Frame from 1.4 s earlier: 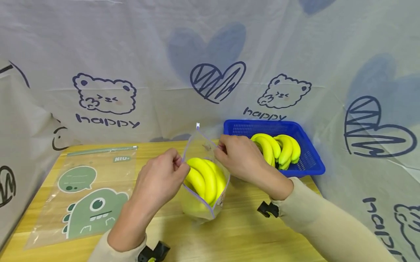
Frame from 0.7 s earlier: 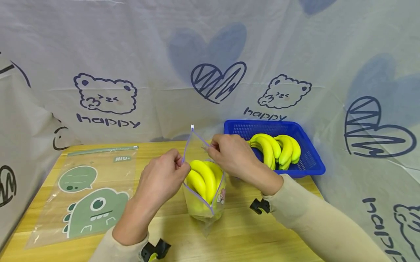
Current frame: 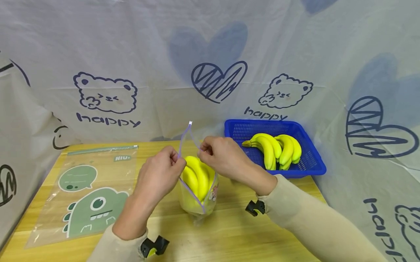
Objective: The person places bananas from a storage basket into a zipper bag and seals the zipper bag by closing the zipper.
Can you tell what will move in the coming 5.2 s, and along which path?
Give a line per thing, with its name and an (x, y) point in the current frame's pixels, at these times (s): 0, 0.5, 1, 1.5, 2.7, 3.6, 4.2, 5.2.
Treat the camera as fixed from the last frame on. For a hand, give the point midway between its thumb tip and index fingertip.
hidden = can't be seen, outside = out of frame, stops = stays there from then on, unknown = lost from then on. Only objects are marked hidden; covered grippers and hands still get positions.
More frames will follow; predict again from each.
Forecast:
clear zipper bag with purple zipper and pink cartoon print: (198, 179) (194, 174) (193, 177) (197, 178) (201, 184) (191, 184) (194, 177) (196, 170)
bunch of yellow bananas: (198, 181) (196, 179) (192, 180) (199, 180) (198, 187) (193, 190) (195, 180) (201, 175)
left hand: (179, 161) (178, 161) (176, 158) (182, 162) (184, 163) (169, 144) (163, 145) (159, 148)
right hand: (201, 153) (200, 147) (195, 157) (198, 150) (203, 168) (194, 181) (217, 162) (231, 144)

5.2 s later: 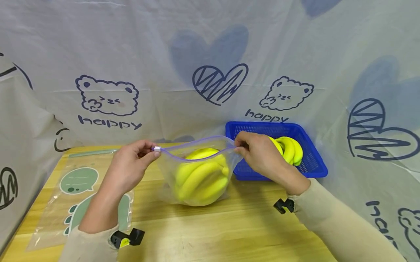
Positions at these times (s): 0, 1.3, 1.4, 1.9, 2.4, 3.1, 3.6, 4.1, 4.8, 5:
bunch of yellow bananas: (202, 177) (205, 175) (205, 176) (205, 175) (204, 178) (203, 183) stops
right hand: (232, 146) (234, 148) (234, 147) (230, 149) (196, 148) (183, 157) (171, 156) stops

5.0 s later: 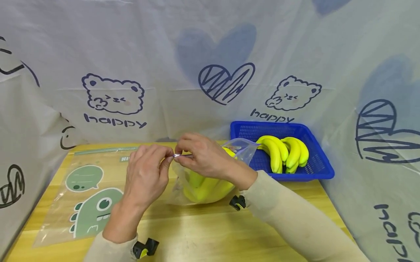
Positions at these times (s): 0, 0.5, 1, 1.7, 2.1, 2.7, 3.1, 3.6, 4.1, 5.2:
clear zipper bag with purple zipper and pink cartoon print: (208, 179) (208, 180) (208, 179) (208, 180) (207, 180) (206, 179) (207, 178) (204, 177) (200, 178) (194, 177)
bunch of yellow bananas: (208, 186) (208, 186) (208, 187) (207, 187) (206, 186) (206, 186) (209, 184) (208, 182) (205, 181) (199, 180)
left hand: (172, 154) (172, 155) (172, 156) (174, 157) (173, 158) (175, 158) (169, 158) (165, 157) (159, 157) (149, 155)
right hand: (177, 156) (176, 156) (178, 156) (181, 157) (183, 157) (187, 157) (193, 156) (202, 155) (211, 154) (224, 154)

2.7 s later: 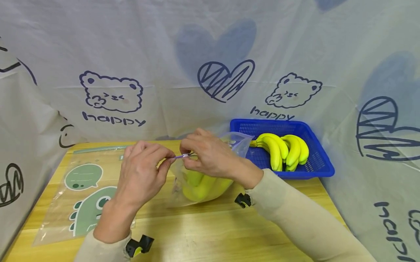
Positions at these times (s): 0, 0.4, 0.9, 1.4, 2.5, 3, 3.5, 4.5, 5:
clear zipper bag with purple zipper and pink cartoon print: (205, 178) (207, 176) (204, 176) (200, 176) (194, 176) (187, 176) (185, 175) (187, 169) (194, 145)
bunch of yellow bananas: (205, 184) (209, 182) (207, 180) (204, 179) (198, 178) (191, 178) (189, 177) (191, 174) (198, 145)
left hand: (174, 156) (168, 156) (164, 156) (158, 155) (148, 154) (139, 153) (138, 149) (147, 135) (154, 143)
right hand: (186, 156) (193, 154) (202, 153) (211, 152) (224, 153) (230, 151) (228, 151) (225, 148) (229, 141)

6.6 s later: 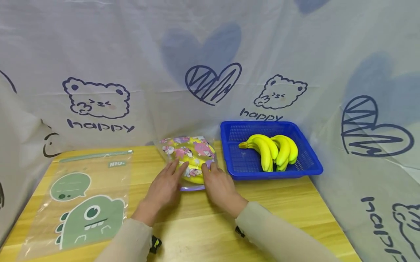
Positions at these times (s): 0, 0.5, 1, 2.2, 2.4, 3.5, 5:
clear zipper bag with green dinosaur print: (81, 203) (81, 203) (81, 203) (81, 203) (81, 203) (96, 202) (108, 236)
left hand: (182, 170) (181, 171) (180, 172) (146, 181) (140, 183) (143, 202) (144, 229)
right hand: (207, 170) (201, 170) (200, 170) (197, 171) (196, 170) (192, 171) (164, 226)

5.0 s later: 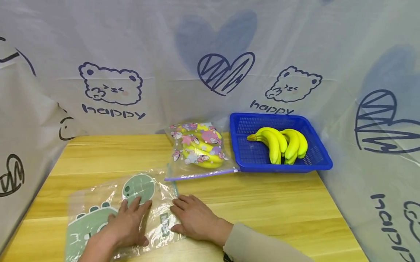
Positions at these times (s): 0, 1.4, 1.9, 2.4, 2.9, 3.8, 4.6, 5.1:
clear zipper bag with green dinosaur print: (121, 217) (147, 217) (149, 217) (148, 222) (188, 216) (196, 184) (194, 189) (195, 195)
left hand: (153, 214) (174, 210) (202, 217) (199, 213) (186, 182) (163, 170) (175, 163) (173, 168)
right hand: (172, 212) (201, 194) (212, 193) (204, 198) (210, 177) (215, 156) (225, 155) (222, 156)

